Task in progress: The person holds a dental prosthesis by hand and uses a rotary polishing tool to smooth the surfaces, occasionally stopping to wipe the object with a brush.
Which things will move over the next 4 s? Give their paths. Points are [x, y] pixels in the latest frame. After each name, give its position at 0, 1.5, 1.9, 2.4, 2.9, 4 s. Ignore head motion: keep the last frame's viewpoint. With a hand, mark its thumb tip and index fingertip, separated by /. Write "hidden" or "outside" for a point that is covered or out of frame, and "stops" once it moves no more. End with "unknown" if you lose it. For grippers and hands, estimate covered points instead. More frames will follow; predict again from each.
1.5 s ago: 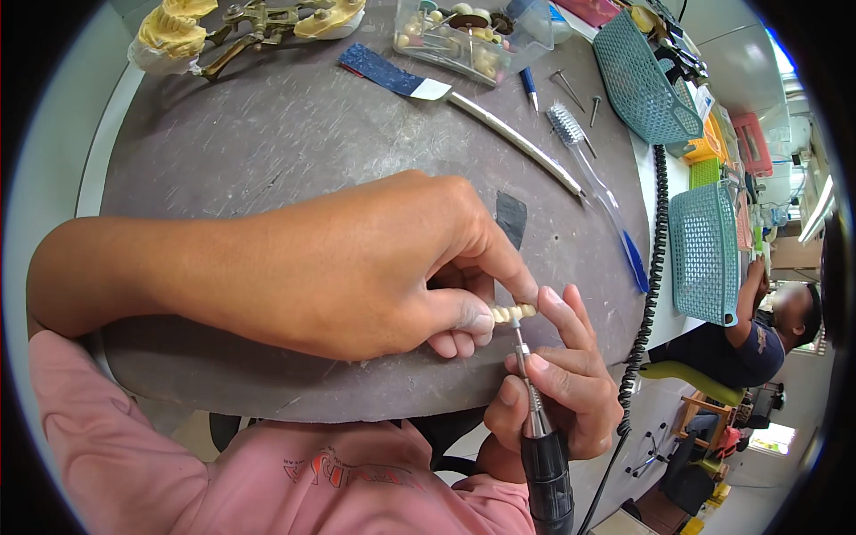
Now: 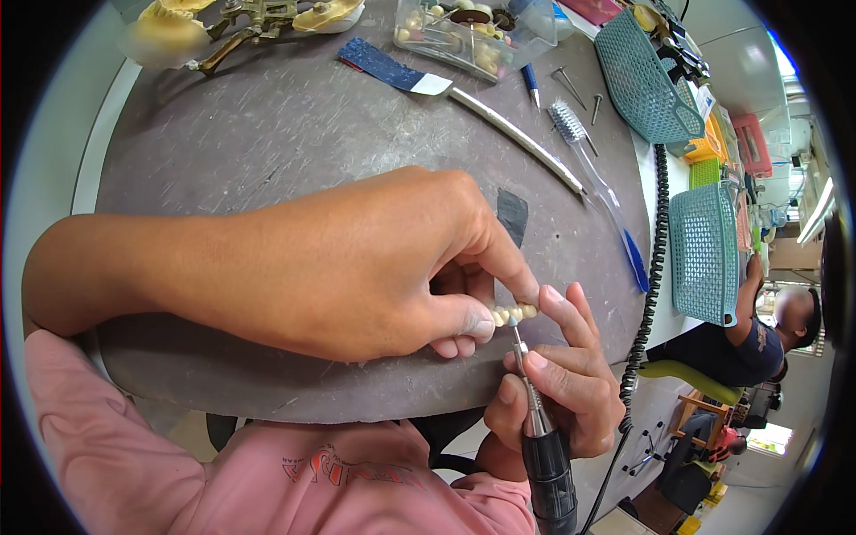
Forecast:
right hand: [494, 360]/[529, 360] [493, 376]/[527, 359] [489, 377]/[526, 361] [490, 372]/[526, 356] [488, 366]/[520, 359] [484, 361]/[515, 351]

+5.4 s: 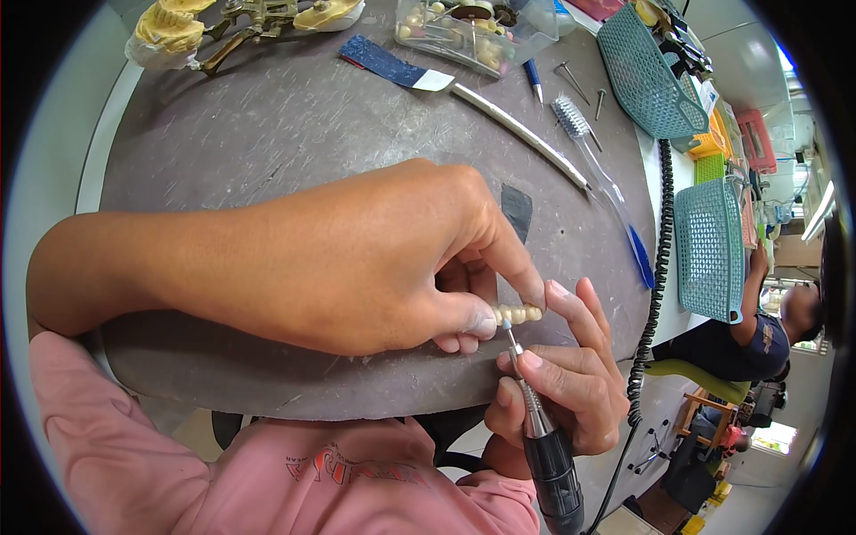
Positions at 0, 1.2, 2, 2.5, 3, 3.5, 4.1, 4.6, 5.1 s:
ivory dental bridge: [518, 314] [515, 312] [518, 317] [517, 318] [515, 316] [515, 319] [512, 319] [521, 296] [504, 266]
black rotary polishing handpiece: hidden [544, 442] [552, 441] [560, 445] [555, 443] [555, 445] [553, 445] [572, 424] [607, 397]
left hand: [478, 322]/[524, 292] [484, 321]/[523, 292] [483, 323]/[516, 303] [480, 324]/[510, 300] [481, 326]/[515, 298] [478, 328]/[507, 303] [476, 328]/[514, 300] [499, 325]/[516, 291] [512, 297]/[491, 275]

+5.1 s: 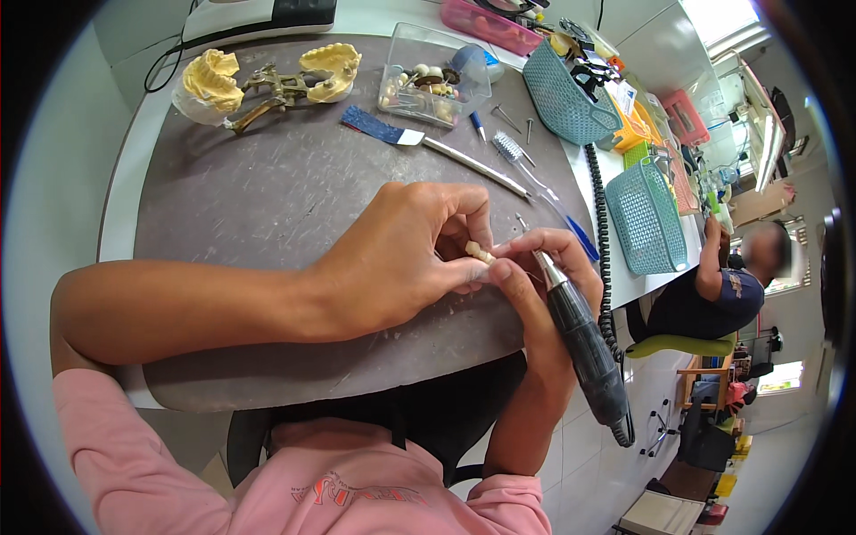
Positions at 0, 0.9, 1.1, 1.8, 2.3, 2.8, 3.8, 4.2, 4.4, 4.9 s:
ivory dental bridge: [479, 253] [474, 226] [463, 193] [470, 187] [470, 185] [471, 185] [468, 224] [479, 276] [481, 286] [480, 286]
black rotary polishing handpiece: [576, 328] [594, 269] [564, 265] [600, 307] [607, 321] [602, 320] [599, 250] [604, 359] [555, 371] [541, 364]
clear and blue toothbrush: [548, 193] [546, 179] [543, 182] [558, 193] [558, 226] [564, 204] [543, 186] stops
left hand: [489, 272]/[472, 260] [464, 224]/[470, 231] [463, 198]/[463, 200] [473, 178]/[483, 178] [471, 178]/[484, 170] [472, 190]/[479, 183] [465, 238]/[482, 219] [474, 291]/[491, 277] [472, 306]/[490, 286] [473, 301]/[489, 284]
right hand: [497, 263]/[514, 244] [562, 202]/[595, 213] [564, 208]/[589, 213] [571, 222]/[610, 243] [560, 255]/[608, 269] [575, 226]/[616, 250] [583, 177]/[611, 202] [555, 310]/[562, 276] [511, 305]/[547, 301] [479, 308]/[517, 312]

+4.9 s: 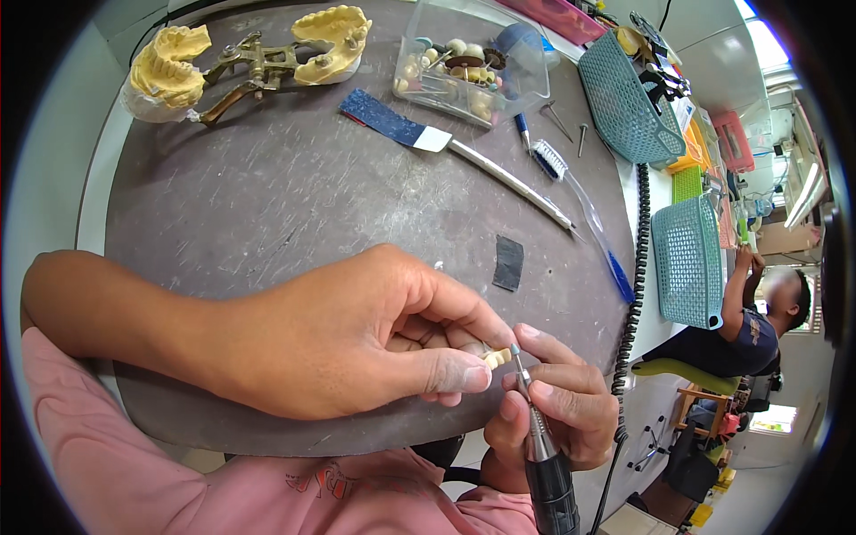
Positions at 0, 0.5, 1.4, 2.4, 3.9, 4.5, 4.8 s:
left hand: [483, 388]/[507, 348] [475, 395]/[499, 353] [474, 395]/[497, 356] [480, 393]/[505, 352] [469, 406]/[504, 358] stops

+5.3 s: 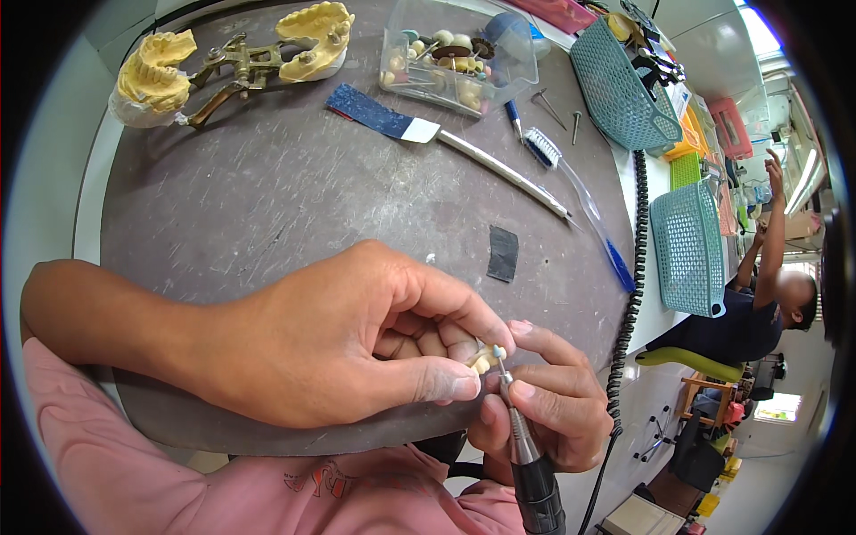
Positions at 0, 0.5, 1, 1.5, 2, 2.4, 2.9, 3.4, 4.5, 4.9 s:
ivory dental bridge: [484, 360] [483, 357] [487, 356] [490, 355] [486, 337] [484, 329] [492, 330] [496, 339] [471, 219] [467, 209]
black rotary polishing handpiece: [531, 464] [533, 460] [535, 464] [541, 464] [588, 468] [611, 454] [584, 441] [558, 458] [639, 209] [612, 184]
left hand: [466, 398]/[500, 354] [467, 397]/[499, 355] [477, 393]/[507, 351] [471, 394]/[504, 348] [476, 364]/[507, 322] [472, 329]/[484, 306] [467, 348]/[480, 307] [475, 341]/[482, 317] [470, 223]/[485, 200] [464, 215]/[479, 190]
right hand: [469, 389]/[516, 386] [474, 385]/[519, 387] [472, 387]/[520, 385] [480, 386]/[527, 383] [548, 396]/[586, 375] [524, 383]/[559, 356] [488, 345]/[541, 345] [476, 348]/[536, 361] [631, 255]/[641, 238] [608, 232]/[628, 203]

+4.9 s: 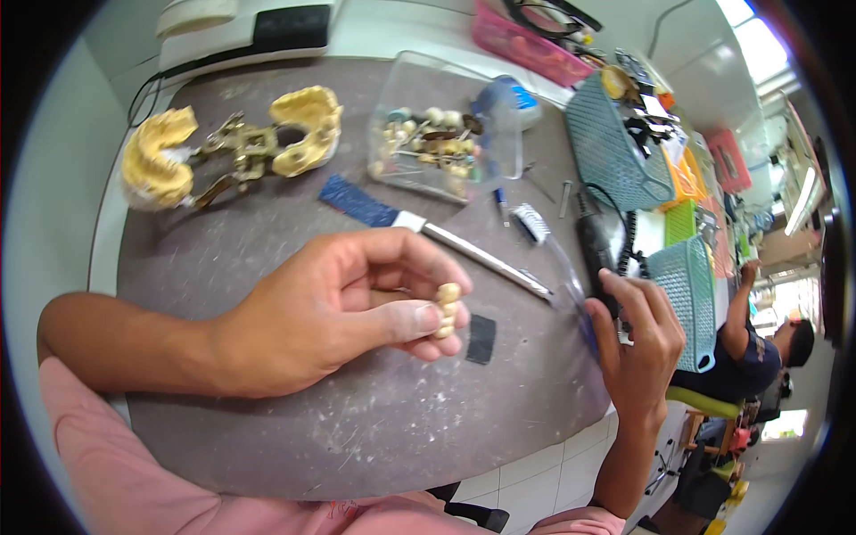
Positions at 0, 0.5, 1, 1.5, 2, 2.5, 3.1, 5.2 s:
ivory dental bridge: [445, 309] [457, 322] [460, 336] [458, 331] [456, 333] [450, 388] [450, 416] [450, 413]
black rotary polishing handpiece: [598, 261] [601, 275] [601, 275] [602, 266] [632, 266] [586, 480] [481, 521] [468, 514]
clear and blue toothbrush: [566, 272] [599, 350] [574, 313] [507, 298] stops
left hand: [441, 318]/[459, 287] [448, 325]/[467, 301] [454, 338]/[469, 319] [454, 340]/[472, 316] [455, 339]/[471, 317] [440, 405]/[448, 374] [439, 438]/[437, 411] [444, 437]/[438, 411]
right hand: [594, 302]/[615, 274] [597, 353]/[610, 326] [566, 337]/[577, 310] [597, 282]/[627, 281] [627, 282]/[633, 310] [612, 468]/[588, 393] [439, 451]/[493, 460] [433, 443]/[481, 451]

